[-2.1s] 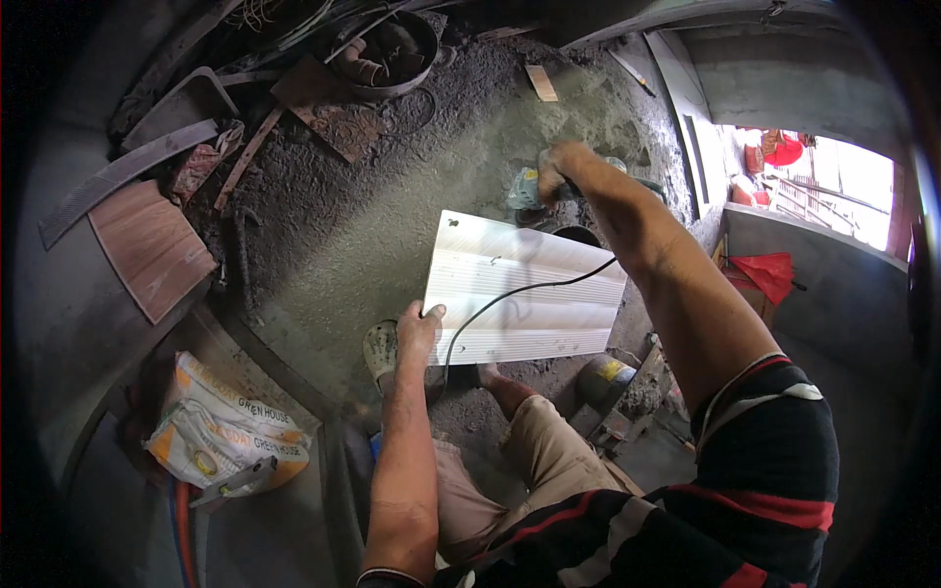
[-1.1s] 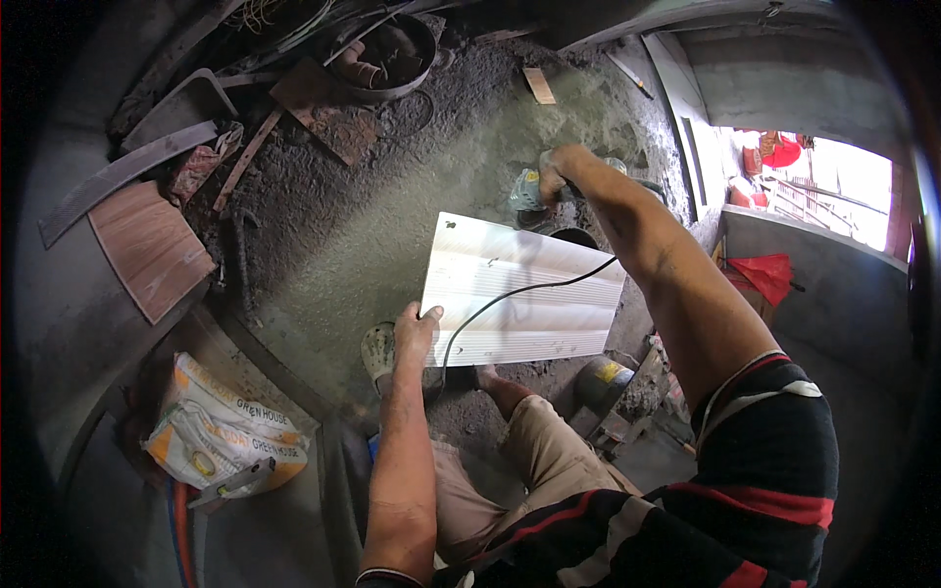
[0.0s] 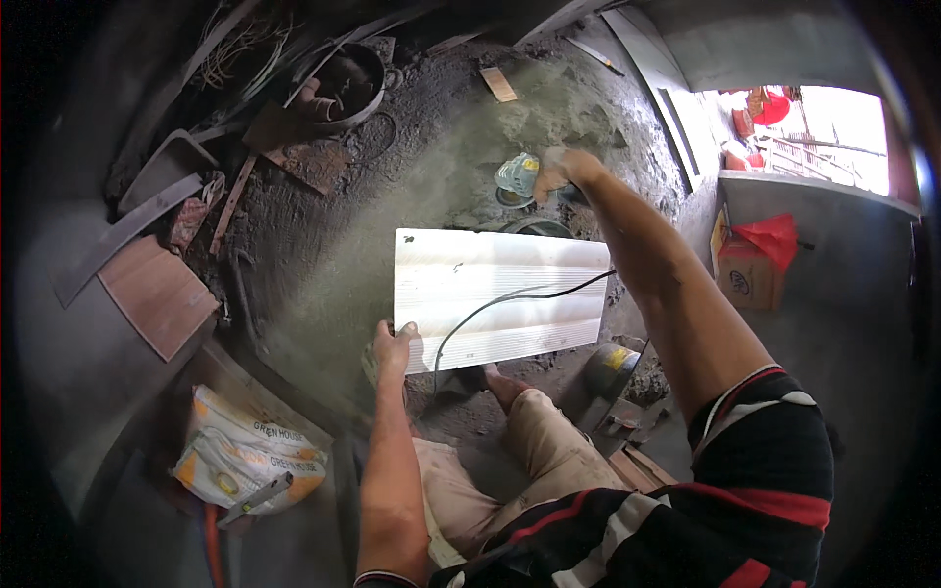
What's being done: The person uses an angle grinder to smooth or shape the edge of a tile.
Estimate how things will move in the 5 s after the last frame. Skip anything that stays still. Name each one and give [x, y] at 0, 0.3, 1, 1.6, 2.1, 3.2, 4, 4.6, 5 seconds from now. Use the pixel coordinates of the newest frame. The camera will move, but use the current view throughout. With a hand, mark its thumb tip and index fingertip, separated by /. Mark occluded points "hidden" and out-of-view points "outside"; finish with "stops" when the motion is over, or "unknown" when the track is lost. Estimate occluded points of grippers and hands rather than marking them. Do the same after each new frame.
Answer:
corded angle grinder: [550, 181] [552, 193] [526, 191] [517, 182] [515, 185] [513, 184] [513, 182] [513, 181] [521, 183]
left hand: [414, 324]/[400, 323] [406, 310]/[391, 310] [411, 311]/[401, 311] [420, 309]/[412, 310] stops
right hand: [548, 204]/[552, 183] [551, 210]/[554, 191] [529, 212]/[532, 193] [517, 200]/[522, 182] [518, 206]/[517, 187] [513, 203]/[521, 183] [516, 203]/[523, 188] [514, 202]/[520, 184] [520, 206]/[527, 193]

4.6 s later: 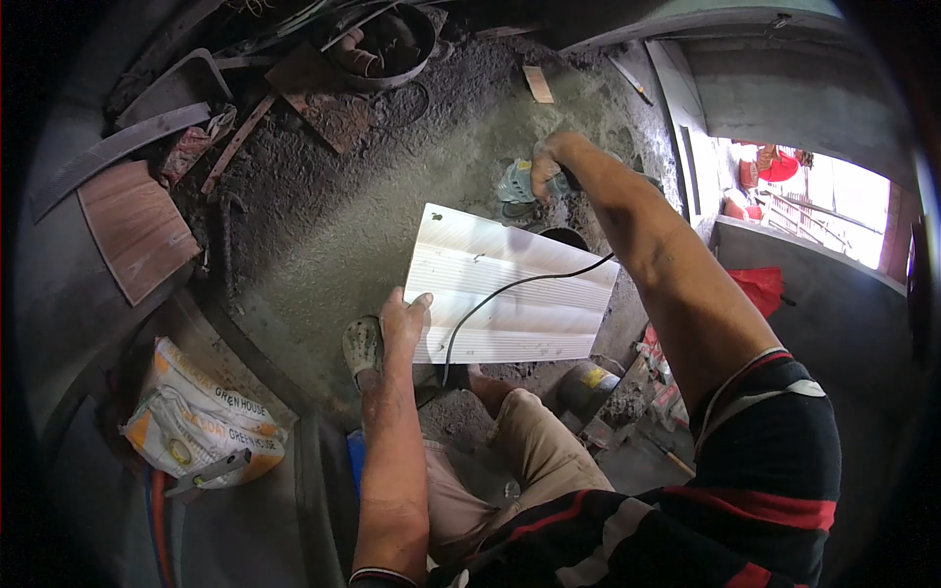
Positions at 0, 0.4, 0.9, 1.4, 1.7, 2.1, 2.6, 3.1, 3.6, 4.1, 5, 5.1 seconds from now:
white ribbed rectangular tile: [509, 288] [510, 289] [512, 295] [510, 294] [508, 294] [513, 296] [555, 345] [693, 442] [679, 421] [621, 387] [572, 387] [575, 378]
corded angle grinder: [553, 181] [560, 185] [570, 193] [559, 195] [557, 197] [606, 202] [660, 315] [685, 383] [691, 382] [714, 363] [693, 308] [698, 307]
left hand: [428, 296]/[419, 294] [430, 295]/[421, 293] [426, 302]/[417, 303] [427, 303]/[419, 303] [427, 302]/[418, 302] [436, 268]/[428, 263] [505, 326]/[491, 307] [709, 452]/[687, 425] [684, 453]/[679, 429] [588, 446]/[569, 415] [522, 434]/[499, 402] [516, 432]/[493, 397]
right hand: [553, 202]/[557, 186] [555, 208]/[561, 197] [565, 212]/[571, 202] [551, 214]/[561, 207] [551, 214]/[562, 209] [600, 219]/[595, 209] [655, 313]/[652, 305] [686, 379]/[682, 366] [692, 385]/[688, 371] [713, 375]/[706, 349] [687, 328]/[681, 306] [684, 334]/[677, 309]

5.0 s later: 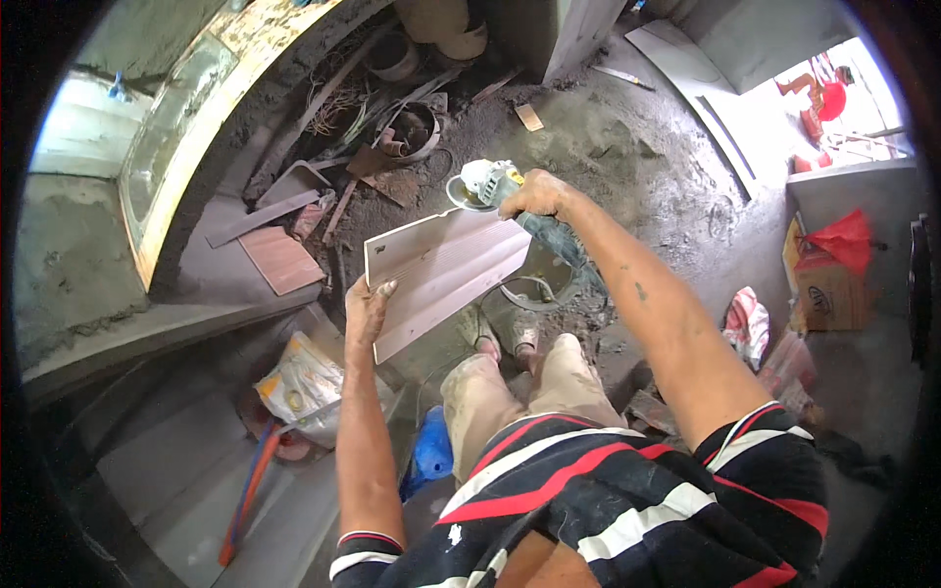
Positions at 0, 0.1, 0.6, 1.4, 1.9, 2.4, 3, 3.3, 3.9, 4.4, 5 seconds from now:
corded angle grinder: [523, 207] [528, 206] [510, 206] [504, 203] [501, 200] [500, 200] [496, 190] [495, 190] [492, 187] [492, 183] [511, 159]
left hand: [396, 281]/[390, 268] [395, 281]/[390, 267] [394, 285]/[388, 269] [400, 294]/[395, 278] [400, 287]/[393, 273] [396, 288]/[390, 273] [398, 284]/[390, 271] [398, 283]/[391, 268] [397, 283]/[391, 270] [398, 282]/[392, 268] [374, 268]/[368, 258]
right hand: [504, 217]/[525, 212] [500, 221]/[522, 215] [491, 223]/[512, 208] [489, 217]/[506, 202] [488, 215]/[506, 199] [486, 215]/[504, 200] [485, 209]/[500, 194] [484, 208]/[499, 192] [483, 204]/[499, 189] [483, 200]/[498, 185] [488, 173]/[508, 161]

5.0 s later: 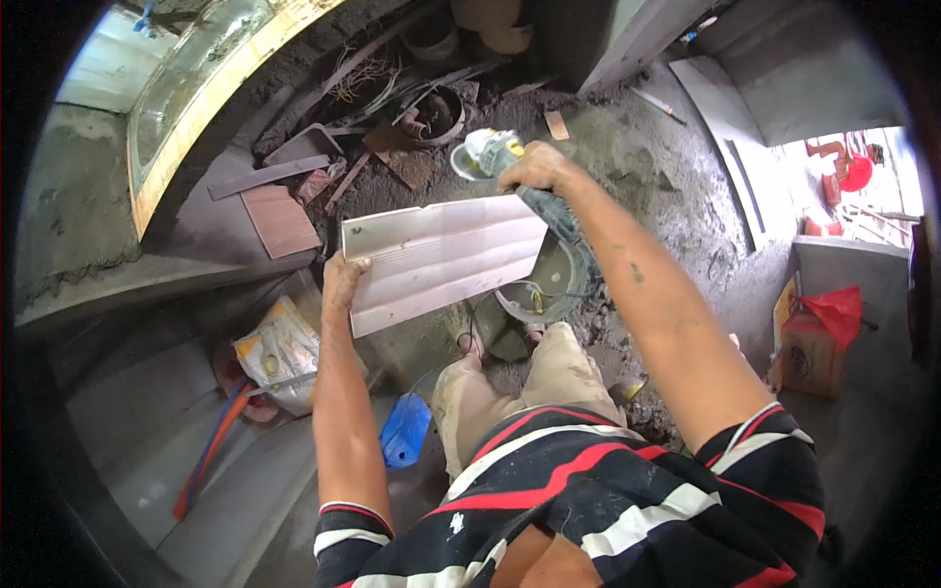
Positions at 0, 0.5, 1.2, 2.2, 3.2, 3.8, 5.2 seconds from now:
white ribbed rectangular tile: [444, 257] [441, 247] [444, 275] stops
corded angle grinder: [529, 179] [555, 201] [514, 207] [509, 209] [511, 212] [507, 208] [503, 202]
left hand: [371, 261]/[367, 249] [359, 243]/[355, 231] [390, 285]/[385, 266] stops
right hand: [503, 191]/[526, 180] [533, 201]/[550, 202] [490, 221]/[511, 211] [494, 225]/[513, 213] [495, 228]/[515, 215] [493, 225]/[513, 212] [492, 224]/[508, 207]

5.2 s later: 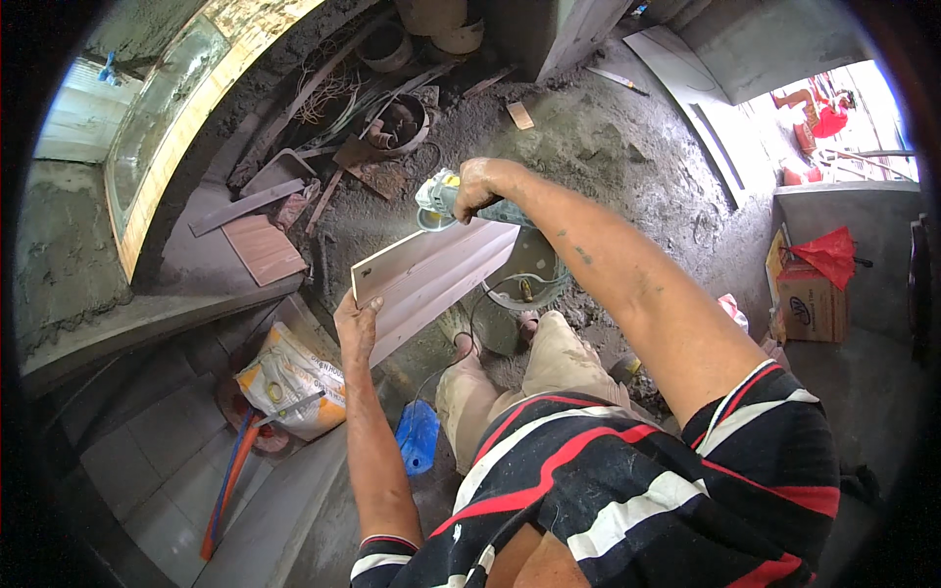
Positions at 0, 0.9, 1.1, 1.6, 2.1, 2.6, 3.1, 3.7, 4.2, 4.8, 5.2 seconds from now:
white ribbed rectangular tile: [431, 278] [432, 276] [432, 276] [433, 273] [430, 274] [429, 272] [416, 251] [414, 252] [414, 258] [413, 248] [415, 250]
corded angle grinder: [473, 200] [469, 196] [468, 196] [458, 192] [448, 192] [446, 191] [523, 169] [507, 182] [438, 166] [498, 158] [498, 167]
left hand: [379, 299]/[372, 280] [379, 298]/[372, 280] [379, 297]/[371, 279] [379, 297]/[372, 280] [379, 298]/[372, 279] [380, 296]/[372, 276] [331, 261]/[325, 252] [337, 255]/[332, 243] [354, 277]/[349, 264] [331, 246]/[328, 243] [335, 256]/[330, 249]
right hand: [466, 223]/[479, 204] [466, 218]/[480, 200] [466, 218]/[476, 199] [467, 214]/[468, 194] [460, 214]/[459, 194] [460, 212]/[458, 190] [504, 177]/[524, 165] [495, 191]/[518, 183] [441, 185]/[454, 166] [483, 172]/[505, 162] [478, 181]/[501, 170]

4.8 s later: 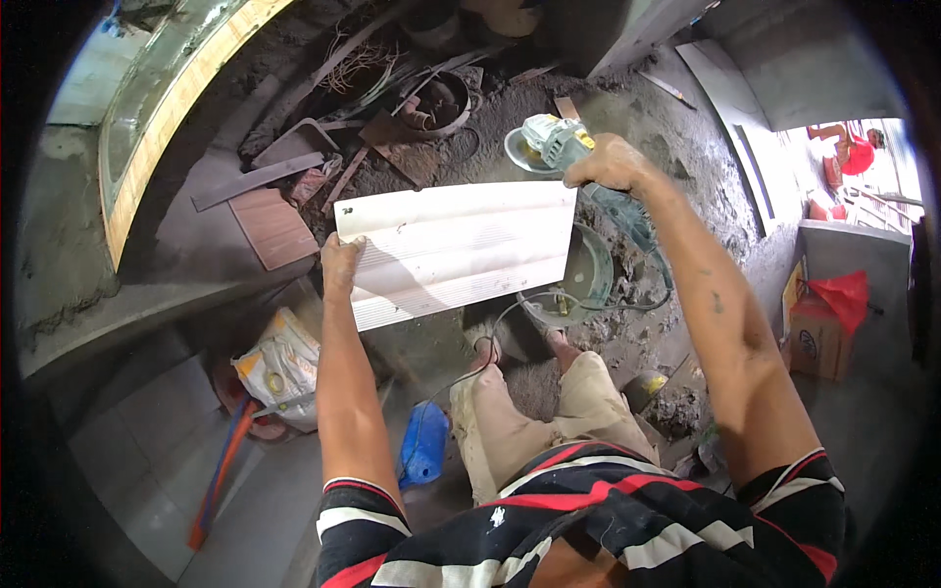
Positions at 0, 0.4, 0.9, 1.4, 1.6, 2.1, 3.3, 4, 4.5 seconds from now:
white ribbed rectangular tile: [457, 250] [464, 255] [474, 278] [462, 258] [474, 271] [505, 282] [539, 281] [545, 291] [545, 291]
corded angle grinder: [587, 168] [584, 177] [540, 172] [671, 214] [689, 249] [686, 286] [653, 307] [574, 322] [521, 364]
left hand: [362, 239]/[357, 234] [368, 253]/[361, 243] [404, 288]/[398, 277] [364, 244]/[358, 241] [373, 270]/[366, 270] [407, 304]/[401, 309] [470, 305]/[465, 310] [581, 377]/[565, 350] [581, 408]/[524, 374]
right hand: [571, 182]/[590, 173] [561, 191]/[584, 181] [547, 201]/[565, 176] [648, 222]/[663, 215] [676, 258]/[681, 249] [679, 284]/[679, 281] [651, 310]/[650, 306] [568, 325]/[568, 319] [515, 368]/[516, 366]

